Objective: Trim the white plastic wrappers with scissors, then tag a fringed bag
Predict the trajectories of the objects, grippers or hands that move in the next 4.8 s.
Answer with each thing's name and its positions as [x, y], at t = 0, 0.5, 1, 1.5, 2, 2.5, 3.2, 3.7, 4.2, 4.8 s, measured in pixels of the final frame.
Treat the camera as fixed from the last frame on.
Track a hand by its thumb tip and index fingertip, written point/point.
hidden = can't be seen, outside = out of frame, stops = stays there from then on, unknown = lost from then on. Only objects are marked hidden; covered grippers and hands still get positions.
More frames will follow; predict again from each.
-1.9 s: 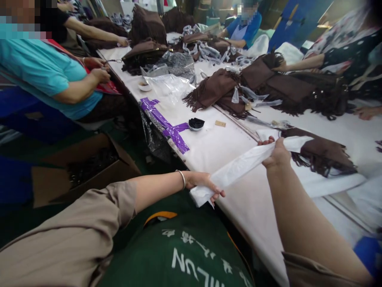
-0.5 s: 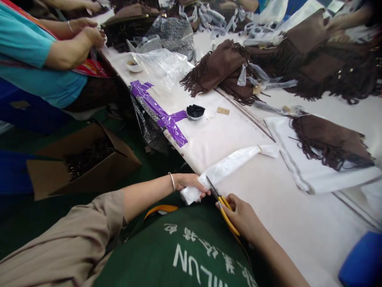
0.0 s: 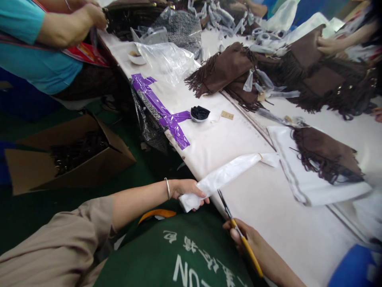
banded bundle of white plastic wrappers: [228, 172] [225, 173] [225, 171] [229, 164] [227, 162] [225, 161] [227, 160] [228, 158] stops
yellow-handled scissors: [238, 230] [228, 220] [232, 214] [231, 209] [228, 205] [225, 200] [225, 200] hidden hidden [226, 193]
left hand: [208, 197]/[208, 202] [208, 198]/[209, 203] [208, 192]/[212, 199] [211, 186]/[211, 194] [209, 184]/[208, 190] [209, 179]/[208, 185] [208, 175]/[205, 185] unknown
right hand: [230, 227]/[227, 231] [223, 214]/[214, 221] [226, 207]/[216, 216] [218, 206]/[227, 216] [216, 201]/[224, 212] [214, 196]/[221, 207] [212, 192]/[219, 206] unknown

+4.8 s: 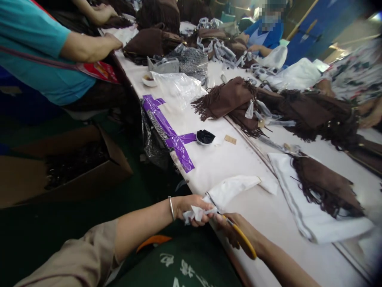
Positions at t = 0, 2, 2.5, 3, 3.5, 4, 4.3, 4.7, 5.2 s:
banded bundle of white plastic wrappers: [236, 187] hidden hidden [247, 183] [240, 186] [271, 251] [290, 238] [294, 251] [271, 234]
yellow-handled scissors: [234, 230] hidden hidden [278, 237] [283, 244] [291, 261] stops

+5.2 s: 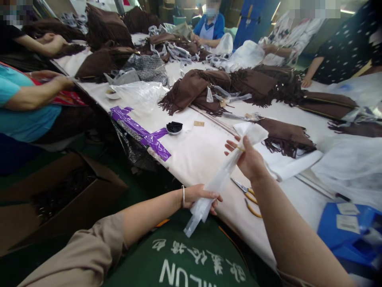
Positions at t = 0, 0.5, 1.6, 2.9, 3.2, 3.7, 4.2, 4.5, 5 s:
banded bundle of white plastic wrappers: [222, 177] [213, 183] [205, 187] [211, 178] [207, 178] [204, 176] [204, 176] [203, 174] [200, 173]
yellow-handled scissors: [249, 197] [249, 197] [249, 197] [249, 197] [249, 197] [250, 198] [212, 207] [209, 205] [227, 216]
left hand: [219, 195]/[222, 201] [213, 190]/[216, 193] [221, 175]/[219, 168] [209, 201]/[212, 206] [206, 198]/[207, 203] [198, 197]/[201, 203] [197, 196]/[200, 201] [196, 196]/[199, 201] [194, 192]/[197, 197]
right hand: [246, 138]/[237, 138] [223, 166]/[219, 165] [232, 159]/[226, 159] [224, 146]/[219, 149] [236, 158]/[237, 154] [250, 205]/[257, 198] [211, 212]/[213, 212] [209, 208]/[215, 214] [223, 215]/[220, 222]

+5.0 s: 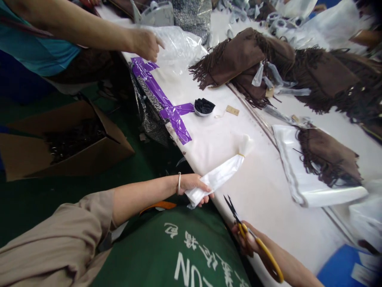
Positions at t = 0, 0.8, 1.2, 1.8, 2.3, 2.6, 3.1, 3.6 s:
banded bundle of white plastic wrappers: [222, 172] [223, 172] [223, 172] [228, 167] [225, 163] stops
yellow-handled scissors: [249, 238] [235, 210] [230, 211] [240, 204] [235, 199] [232, 198] [233, 193] [232, 189]
left hand: [211, 191]/[212, 197] [214, 187]/[216, 195] [213, 189]/[212, 196] [221, 180]/[220, 187] [217, 179]/[214, 186] [215, 178]/[214, 184] [214, 177]/[213, 182] [213, 176]/[214, 182]
right hand: [243, 232]/[234, 234] [229, 207]/[224, 218] [218, 207]/[223, 218] [225, 201]/[229, 210] [227, 201]/[229, 208] [224, 199]/[225, 206] [224, 196]/[227, 203] [221, 192]/[225, 202]

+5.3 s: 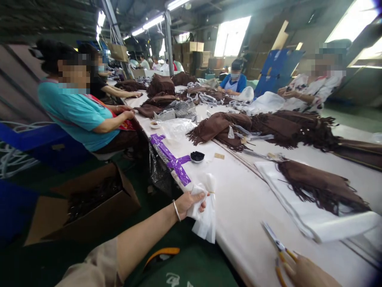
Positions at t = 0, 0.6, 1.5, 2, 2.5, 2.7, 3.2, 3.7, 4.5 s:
banded bundle of white plastic wrappers: [207, 209] [217, 209] [221, 213] [223, 209] [219, 206] [217, 204] [221, 215] [222, 200] [222, 200]
yellow-handled scissors: [282, 254] [278, 245] [244, 251] [223, 228] [229, 215] [268, 234] [282, 252] stops
bunch of cut white plastic wrapper pieces: [193, 198] [189, 216] [207, 222] [203, 214] [199, 206] [197, 204] [234, 206] [271, 160] [285, 138]
left hand: [205, 193]/[209, 195] [201, 208]/[202, 212] [202, 214]/[198, 218] [197, 220]/[200, 218] unknown
right hand: [285, 263]/[289, 270] [222, 189]/[230, 181] [242, 245]/[236, 252] [214, 220]/[213, 234] [225, 217]/[228, 226] [262, 238]/[264, 241] [235, 191]/[233, 192] [269, 143]/[271, 146] [272, 124]/[274, 127]

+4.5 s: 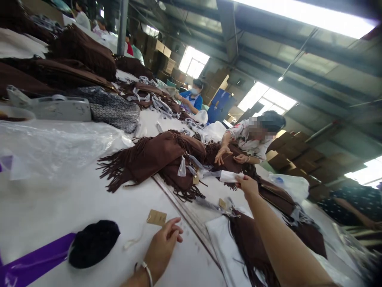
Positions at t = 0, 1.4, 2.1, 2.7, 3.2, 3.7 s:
bunch of cut white plastic wrapper pieces: [229, 176] [245, 151] stops
left hand: [179, 230]/[180, 219] [180, 238]/[184, 227] unknown
right hand: [233, 176]/[234, 178] [222, 212]/[214, 215] outside unknown

